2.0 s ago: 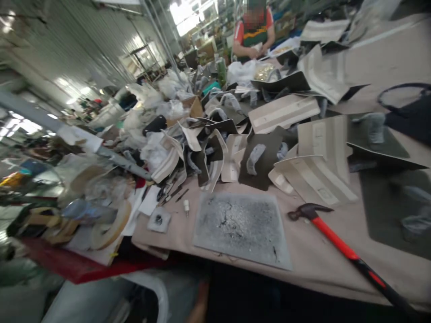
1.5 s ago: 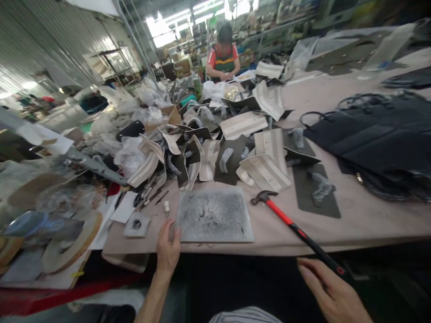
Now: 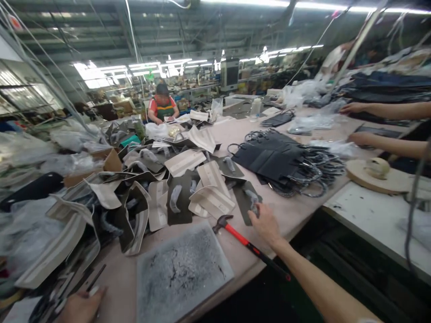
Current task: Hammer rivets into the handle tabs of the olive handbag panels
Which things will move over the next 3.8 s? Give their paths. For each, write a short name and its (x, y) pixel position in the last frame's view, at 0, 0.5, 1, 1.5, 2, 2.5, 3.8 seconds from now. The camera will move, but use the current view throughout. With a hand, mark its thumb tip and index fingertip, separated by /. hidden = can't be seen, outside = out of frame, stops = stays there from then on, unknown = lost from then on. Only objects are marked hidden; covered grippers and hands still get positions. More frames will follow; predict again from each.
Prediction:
red and black claw hammer: (245, 242) (245, 242) (245, 242) (245, 242) (248, 258) (237, 231) (245, 230)
small white rivet setter: (118, 282) (155, 267) (191, 234) (196, 236) (199, 238) (204, 239) (206, 240)
olive panel with wrapped handle: (249, 200) (257, 208) (218, 276) (222, 277) stops
right hand: (250, 212)/(252, 206) (251, 201)/(253, 193) (217, 281)/(212, 265) (244, 249)/(246, 240) (243, 263)/(243, 261) (238, 244)/(246, 251) (245, 235)/(251, 248)

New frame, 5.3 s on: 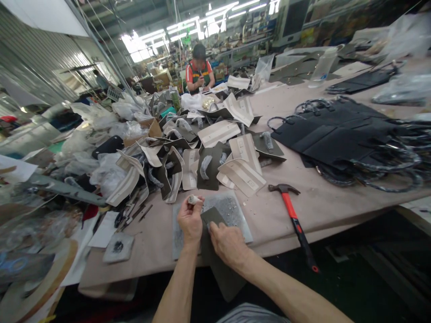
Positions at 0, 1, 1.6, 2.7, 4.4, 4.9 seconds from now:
red and black claw hammer: (294, 216) (294, 216) (294, 216) (305, 180) hidden hidden
small white rivet setter: (193, 200) (219, 198) (223, 199) (227, 204) hidden hidden
olive panel with wrapped handle: (222, 253) (233, 232) (235, 233) (235, 235) hidden hidden
left hand: (202, 199)/(197, 196) (226, 199)/(224, 197) (227, 201)/(227, 199) (228, 207)/(232, 206) unknown
right hand: (214, 229)/(214, 229) (226, 226)/(229, 216) (275, 220)/(280, 213) (274, 204)/(278, 211) unknown

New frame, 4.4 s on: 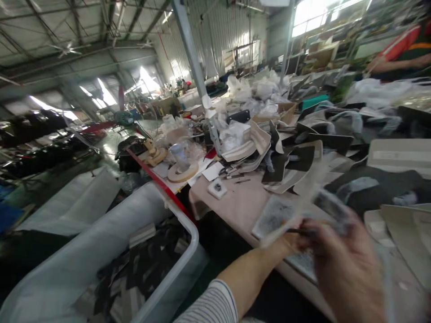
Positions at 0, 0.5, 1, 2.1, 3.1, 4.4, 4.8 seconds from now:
small white rivet setter: hidden hidden (302, 220) (295, 211) (352, 230) (355, 237) (361, 238)
olive panel with wrapped handle: (407, 247) hidden hidden (311, 284) (303, 293) (307, 286) (310, 287)

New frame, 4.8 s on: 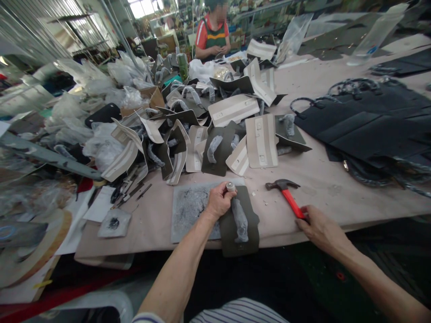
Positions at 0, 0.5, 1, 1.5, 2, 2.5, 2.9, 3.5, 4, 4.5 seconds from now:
red and black claw hammer: (298, 211) (289, 186) (277, 190) (270, 196) (304, 209) (304, 209) (304, 209) (304, 209) (302, 210) (276, 205)
small white rivet setter: (230, 188) (233, 190) (233, 192) (233, 193) (231, 192) (203, 171) (226, 187) (230, 192) (238, 197) (236, 199)
olive panel with wrapped handle: (239, 221) (239, 220) (239, 221) (238, 222) (240, 223) (238, 208) (241, 229) (242, 227) (241, 229) (241, 232)
left hand: (234, 193)/(236, 191) (235, 194)/(237, 193) (234, 195)/(237, 193) (234, 196)/(237, 193) (237, 195)/(237, 194) (216, 173)/(211, 170) (236, 192)/(231, 187) (237, 195)/(235, 194) (239, 201)/(242, 199) (238, 201)/(240, 202)
right hand: (299, 217)/(301, 215) (282, 197)/(288, 209) (281, 199)/(286, 211) (268, 204)/(279, 212) (262, 222)/(246, 208) (250, 210)/(249, 207) (236, 213)/(239, 209) (257, 212)/(259, 202) (296, 216)/(298, 217) (283, 213)/(295, 224)

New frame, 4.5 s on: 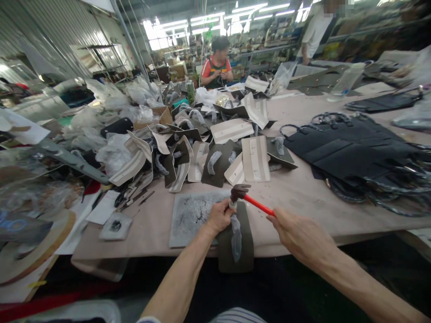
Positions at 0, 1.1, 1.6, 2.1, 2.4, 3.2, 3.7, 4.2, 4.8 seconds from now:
red and black claw hammer: (265, 210) (283, 217) (283, 217) (283, 217) (283, 217) (283, 217) (283, 217) (284, 217) (280, 193)
small white rivet setter: (232, 206) (223, 201) (221, 198) (219, 196) (218, 195) (205, 195) (223, 194) (227, 196) (233, 199)
olive panel with wrapped handle: (255, 159) (255, 159) (255, 159) (255, 159) (255, 158) (241, 224) (242, 232) stops
left hand: (234, 209)/(236, 209) (230, 203)/(228, 202) unknown
right hand: (270, 215)/(280, 226) (218, 235)/(219, 216) unknown

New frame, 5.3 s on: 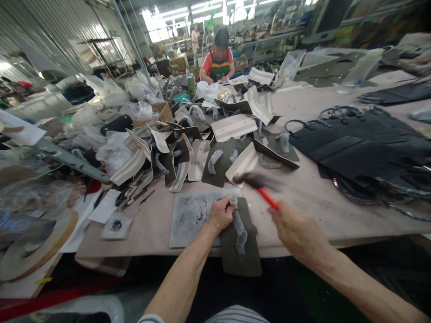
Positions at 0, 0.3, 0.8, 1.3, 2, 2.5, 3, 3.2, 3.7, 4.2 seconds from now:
red and black claw hammer: (279, 205) (277, 210) (286, 221) (286, 221) (286, 221) (284, 216) (283, 220) (288, 195) (267, 217) (275, 206)
small white rivet setter: (233, 202) (233, 202) (227, 195) (214, 183) (232, 197) (231, 197) (235, 200) stops
left hand: (234, 206)/(238, 205) (234, 206)/(237, 204) (230, 197)/(229, 197) (222, 185)/(220, 184) (236, 200)/(236, 199) (236, 201)/(237, 201) (237, 205)/(240, 205) stops

